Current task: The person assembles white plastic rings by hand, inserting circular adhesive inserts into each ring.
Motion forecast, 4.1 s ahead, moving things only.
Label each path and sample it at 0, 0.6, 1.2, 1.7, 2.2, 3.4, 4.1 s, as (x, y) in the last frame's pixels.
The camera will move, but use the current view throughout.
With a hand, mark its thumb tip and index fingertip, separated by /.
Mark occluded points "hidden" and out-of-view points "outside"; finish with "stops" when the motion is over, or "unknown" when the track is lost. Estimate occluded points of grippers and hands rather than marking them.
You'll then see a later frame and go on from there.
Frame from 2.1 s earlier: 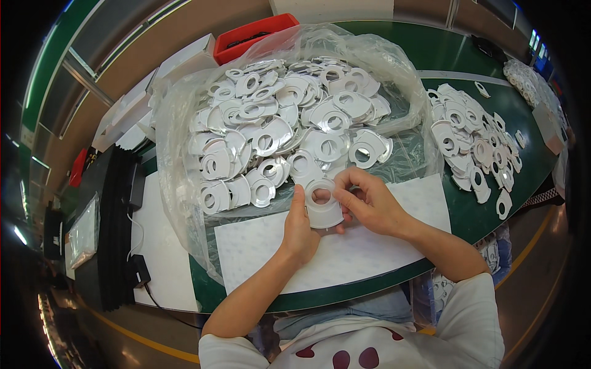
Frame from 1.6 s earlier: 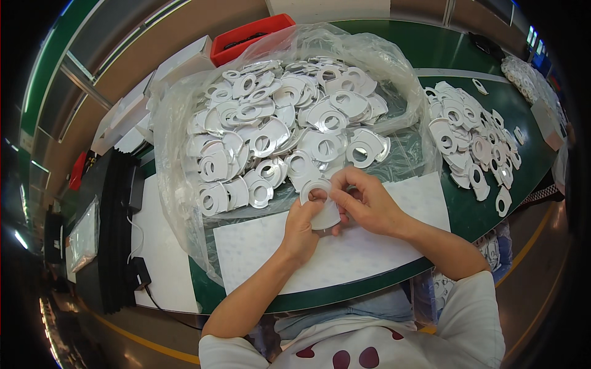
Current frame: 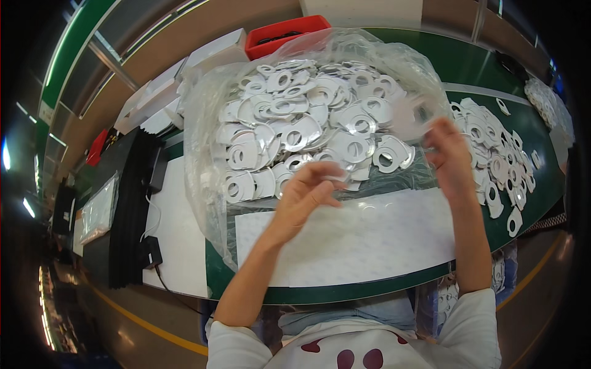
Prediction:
white plastic ring plate: (239, 187) (231, 182) (342, 193) (347, 196) (352, 199) (353, 200) (358, 207)
left hand: (322, 180)/(332, 170) (230, 189)/(226, 182) (314, 171)/(344, 184) (327, 176)/(362, 180) (326, 178)/(364, 184) (325, 177)/(366, 186) (329, 180)/(374, 200)
right hand: (439, 131)/(435, 129) (367, 218)/(366, 208) (355, 268)/(359, 255) (385, 262)/(389, 258) (365, 190)/(367, 190) (371, 187)/(367, 182) (368, 202)/(384, 193)

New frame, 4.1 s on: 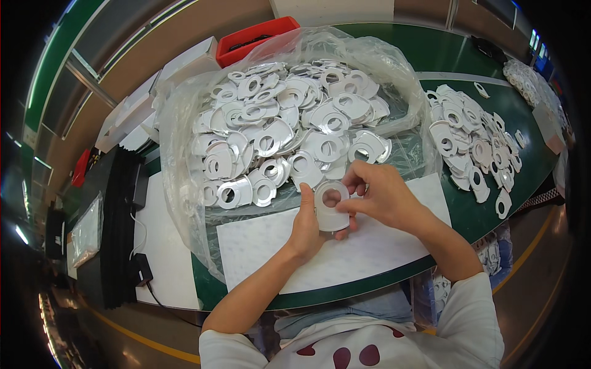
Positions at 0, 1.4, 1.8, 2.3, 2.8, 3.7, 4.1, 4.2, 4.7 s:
white plastic ring plate: (235, 193) (266, 190) (300, 189) (321, 199) (322, 201) (322, 201) (327, 203) (330, 205) (333, 212)
left hand: (297, 182)/(348, 198) (234, 169)/(262, 175) (270, 178)/(298, 178) (289, 181)/(328, 182) (291, 183)/(331, 186) (323, 194)/(331, 189) (329, 194)/(334, 180) (320, 191)/(334, 179) (295, 186)/(337, 181)
right hand: (339, 201)/(356, 189) (336, 227)/(337, 210) (340, 227)/(340, 222) (339, 187)/(350, 176) (333, 191)/(343, 182) (336, 196)/(341, 187) (342, 189)/(335, 183) (341, 188)/(338, 187) (343, 209)/(356, 194)

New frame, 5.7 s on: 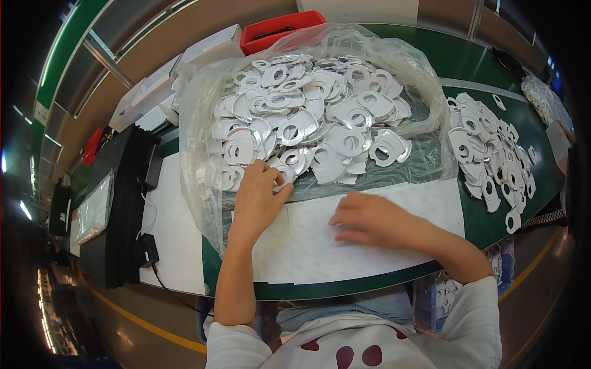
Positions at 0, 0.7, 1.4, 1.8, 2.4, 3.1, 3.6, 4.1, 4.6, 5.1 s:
white plastic ring plate: (276, 180) (332, 184) (345, 191) (344, 191) (344, 191) (350, 192) (359, 201) (374, 141) hidden hidden
white plastic ring plate: (291, 161) (291, 161) (291, 161) (291, 161) (291, 161) (291, 161) (291, 161) (291, 161) (289, 165) (336, 183)
left hand: (288, 191)/(276, 186) (336, 182)/(325, 161) (309, 170)/(347, 165) (308, 170)/(346, 165) (333, 175)/(344, 164) (351, 186)/(347, 162) (323, 178)/(356, 166) (324, 168)/(337, 149) (296, 181)/(287, 168) (306, 164)/(341, 165)
right hand: (344, 238)/(340, 224) (344, 247)/(341, 238) (362, 177)/(369, 168) (356, 183)/(363, 175) (356, 185)/(362, 178) (365, 178)/(361, 173) (360, 187)/(377, 182) (411, 133)/(408, 132) (372, 190)/(369, 180) (342, 268)/(345, 256)

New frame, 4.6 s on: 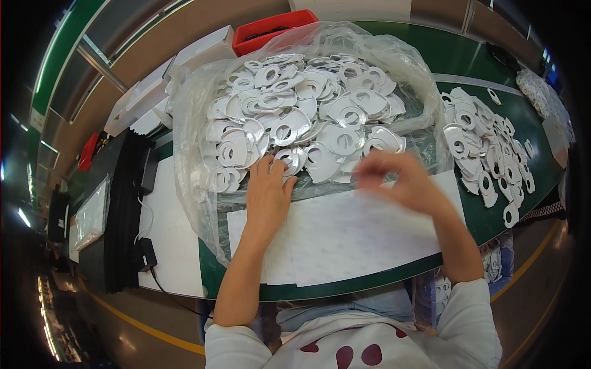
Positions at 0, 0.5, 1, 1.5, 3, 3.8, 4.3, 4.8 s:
white plastic ring plate: (285, 163) (332, 181) (336, 181) (340, 185) (341, 188) (348, 198) (496, 84) hidden
white plastic ring plate: hidden (295, 157) (295, 157) (295, 157) (295, 157) (295, 157) (295, 161) (281, 164)
left hand: (293, 179)/(284, 167) (302, 162)/(337, 163) (309, 165)/(343, 164) (314, 167)/(349, 169) (311, 167)/(349, 174) (316, 169)/(363, 190) (306, 162)/(288, 155) (281, 160)/(283, 161)
right hand: (369, 188)/(366, 178) (339, 266)/(343, 254) (344, 268)/(337, 258) (361, 181)/(368, 171) (355, 177)/(360, 169) (358, 194)/(368, 183) (490, 102)/(482, 96) (333, 225)/(338, 210)

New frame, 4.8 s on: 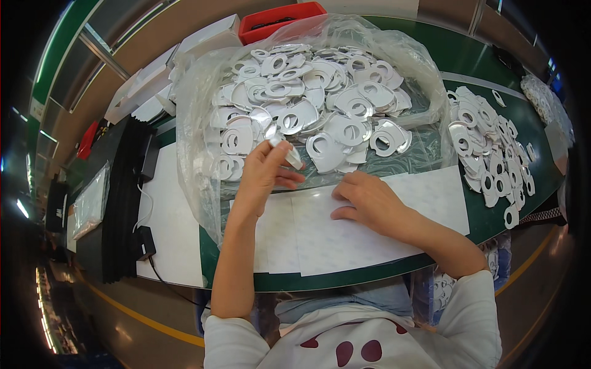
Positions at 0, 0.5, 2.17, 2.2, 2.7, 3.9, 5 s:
white plastic ring plate: (288, 152) (305, 162) (330, 174) (331, 174) (331, 173) (389, 125) hidden
left hand: (289, 148)/(289, 149) (277, 154)/(309, 151) (302, 158)/(338, 164) (302, 158)/(338, 164) (301, 157)/(335, 163) (292, 143)/(313, 139) (270, 141)/(296, 156)
right hand: (339, 215)/(344, 200) (338, 215)/(341, 202) (341, 164)/(343, 165) (341, 164)/(343, 165) (344, 165)/(350, 155) (407, 107)/(403, 102) (326, 242)/(321, 223)

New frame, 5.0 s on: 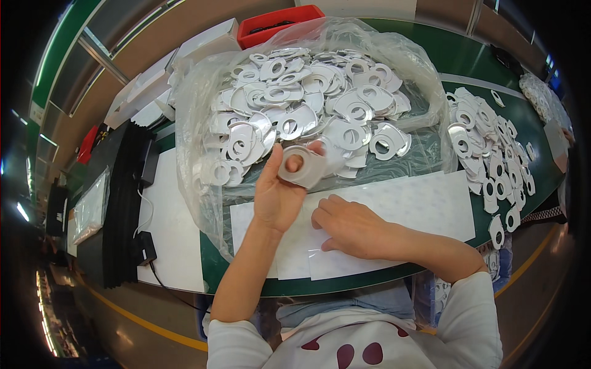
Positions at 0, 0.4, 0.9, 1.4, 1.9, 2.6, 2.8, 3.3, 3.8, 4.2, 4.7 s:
white plastic ring plate: (301, 166) (327, 172) (330, 177) (331, 179) (332, 179) (333, 179) (338, 182) (344, 189) (424, 113) (466, 100) hidden
left hand: (271, 146)/(297, 161) (298, 157)/(329, 160) (301, 158)/(339, 163) (303, 160)/(339, 164) (304, 158)/(340, 165) (300, 160)/(340, 162) (304, 159)/(352, 170) (308, 159)/(354, 172) (293, 152)/(293, 141) (246, 158)/(239, 153) (260, 142)/(250, 145)
right hand: (327, 247)/(322, 228) (333, 248)/(327, 235) (348, 162)/(355, 156) (344, 167)/(350, 161) (346, 168)/(349, 163) (355, 164)/(351, 150) (350, 171)/(343, 164) (342, 180)/(361, 171) (438, 96)/(433, 92) (449, 98)/(450, 85) (329, 265)/(333, 255)

